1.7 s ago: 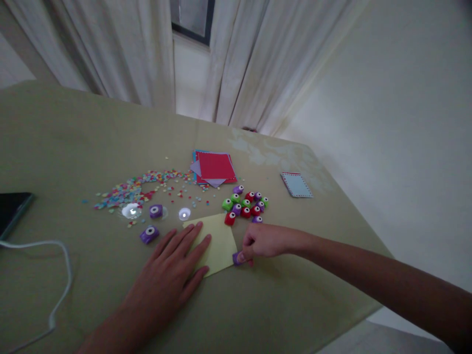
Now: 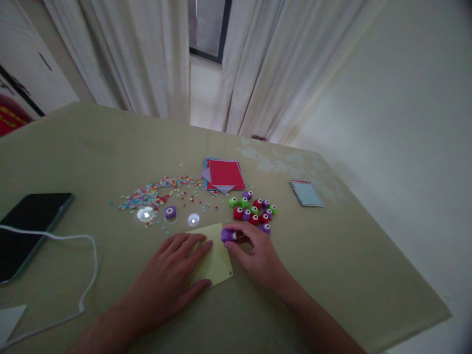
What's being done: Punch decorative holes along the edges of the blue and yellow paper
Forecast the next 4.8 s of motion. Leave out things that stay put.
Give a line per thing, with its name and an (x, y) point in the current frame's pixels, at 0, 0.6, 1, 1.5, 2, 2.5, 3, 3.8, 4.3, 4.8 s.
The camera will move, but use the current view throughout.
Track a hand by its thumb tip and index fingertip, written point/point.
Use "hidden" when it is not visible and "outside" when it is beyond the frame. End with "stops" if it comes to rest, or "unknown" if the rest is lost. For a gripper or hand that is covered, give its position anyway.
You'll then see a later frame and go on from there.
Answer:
yellow paper sheet: (209, 256) (213, 244) (212, 244) (210, 242) (210, 242) (208, 243) stops
purple craft punch: (228, 236) (231, 249) (234, 247) (234, 245) (235, 247) (236, 243) (230, 249) stops
left hand: (206, 276)/(213, 246) (206, 275)/(212, 241) (203, 271)/(211, 240) (202, 264)/(211, 239) (202, 264)/(210, 239) (203, 263)/(210, 238) (202, 263)/(211, 236) stops
right hand: (227, 241)/(223, 228) (234, 258)/(228, 239) (236, 254)/(232, 243) (237, 251)/(235, 244) (236, 255)/(235, 246) (238, 251)/(237, 242) (234, 254)/(230, 245) (234, 254)/(227, 244) (237, 249)/(237, 242) (226, 253)/(232, 249)

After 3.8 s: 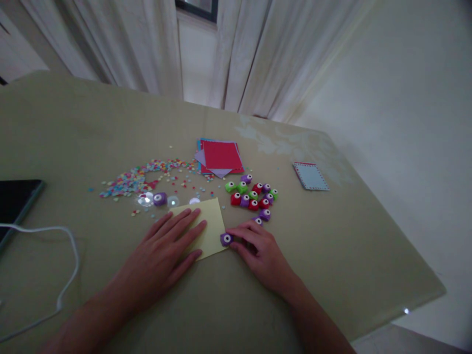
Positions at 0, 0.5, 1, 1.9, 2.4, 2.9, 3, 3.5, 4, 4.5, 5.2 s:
yellow paper sheet: (201, 231) (201, 231) (201, 231) (201, 231) (201, 231) (200, 238) (201, 240) (201, 240) (201, 240) (201, 240) (208, 244)
purple craft punch: (258, 222) hidden hidden hidden hidden (257, 222) (256, 221) (248, 228) (249, 216) stops
purple craft punch: (226, 239) (228, 240) (225, 240) (227, 240) (236, 223) (235, 216) stops
purple craft punch: (160, 199) (160, 199) (160, 199) (160, 199) (160, 199) (160, 199) (160, 199) (160, 199) (159, 199) (218, 252) (242, 239)
left hand: (198, 250)/(208, 224) (198, 250)/(209, 224) (199, 249)/(209, 224) (199, 248)/(209, 224) (199, 249)/(208, 223) (203, 259)/(212, 227) (202, 258)/(213, 229) (202, 259)/(211, 230) (171, 219)/(176, 197) (205, 264)/(219, 244) (208, 259)/(211, 228)
right hand: (231, 242)/(223, 232) (234, 238)/(234, 230) (222, 242)/(228, 237) (225, 243)/(233, 233) (233, 222)/(238, 220) (257, 227)/(252, 220) (255, 224)/(250, 219) (249, 232)/(242, 227) (249, 220)/(244, 208) (206, 270)/(207, 245) (237, 241)/(243, 233)

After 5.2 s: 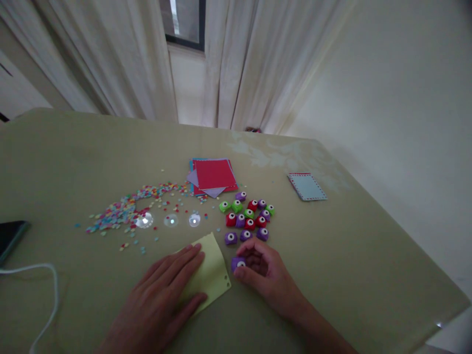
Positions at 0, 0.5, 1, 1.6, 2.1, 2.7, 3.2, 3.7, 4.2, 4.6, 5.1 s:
purple craft punch: (238, 265) (234, 258) (234, 260) (233, 266) (227, 274) stops
right hand: (231, 270)/(239, 258) (229, 262)/(238, 254) (227, 264)/(239, 256) (225, 279)/(233, 259) (224, 279)/(224, 269) (226, 276)/(222, 267) (226, 276)/(221, 268) (226, 277)/(222, 269) (223, 275)/(234, 274) (226, 279)/(242, 275) (224, 278)/(242, 282)

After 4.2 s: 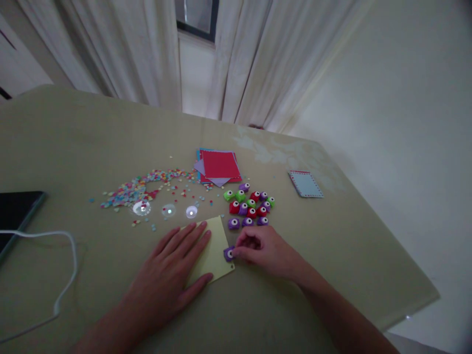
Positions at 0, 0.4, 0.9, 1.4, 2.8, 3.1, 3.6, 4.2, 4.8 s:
yellow paper sheet: (209, 252) (209, 252) (209, 252) (209, 252) (216, 279) (218, 299) (241, 324) (249, 307) (249, 307)
purple craft punch: (229, 255) (230, 254) (228, 255) (248, 245) hidden hidden hidden hidden hidden
bunch of red, green and purple craft punches: (249, 203) (249, 203) (249, 203) (249, 203) (245, 206) (245, 207) (247, 207) (257, 208) (249, 211)
left hand: (209, 271)/(213, 233) (209, 270)/(213, 234) (209, 271)/(213, 234) (208, 270)/(214, 236) (199, 294)/(224, 254) (194, 310)/(227, 270) (217, 344)/(243, 286) (264, 224)/(263, 194) (256, 223)/(256, 195)
right hand: (228, 254)/(237, 255) (229, 258)/(244, 256) (227, 257)/(243, 262) (247, 246)/(254, 243) (242, 214)/(248, 187) (254, 202)/(254, 184) (269, 193)/(261, 184) (269, 194)/(260, 187) (252, 208)/(249, 188)

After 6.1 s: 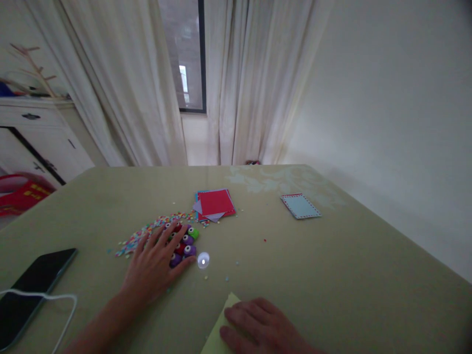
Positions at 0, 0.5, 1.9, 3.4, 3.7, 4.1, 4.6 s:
yellow paper sheet: (227, 332) (214, 301) (211, 279) stops
purple craft punch: hidden hidden (238, 265) (231, 272) stops
left hand: (188, 253)/(187, 227) (190, 257)/(199, 245) (207, 301)/(215, 271) (210, 301)/(218, 267) stops
right hand: (232, 352)/(218, 336) (206, 332)/(205, 281) (237, 268)/(233, 265) (231, 269)/(235, 264) (230, 272)/(235, 263) (226, 278)/(237, 266) (229, 275)/(244, 276)

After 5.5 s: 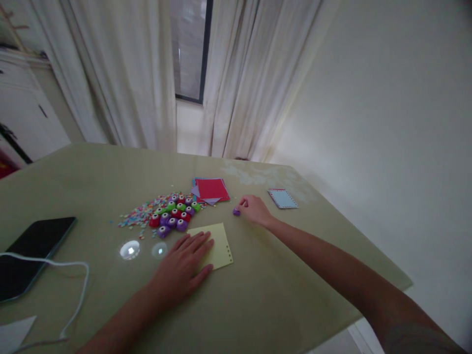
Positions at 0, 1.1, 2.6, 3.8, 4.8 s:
purple craft punch: (181, 225) (232, 237) (232, 236) (228, 239) (228, 240)
right hand: (235, 207)/(237, 209) (231, 237)/(230, 234) (232, 237)/(231, 233) (228, 241)/(224, 237) (228, 241)/(223, 239)

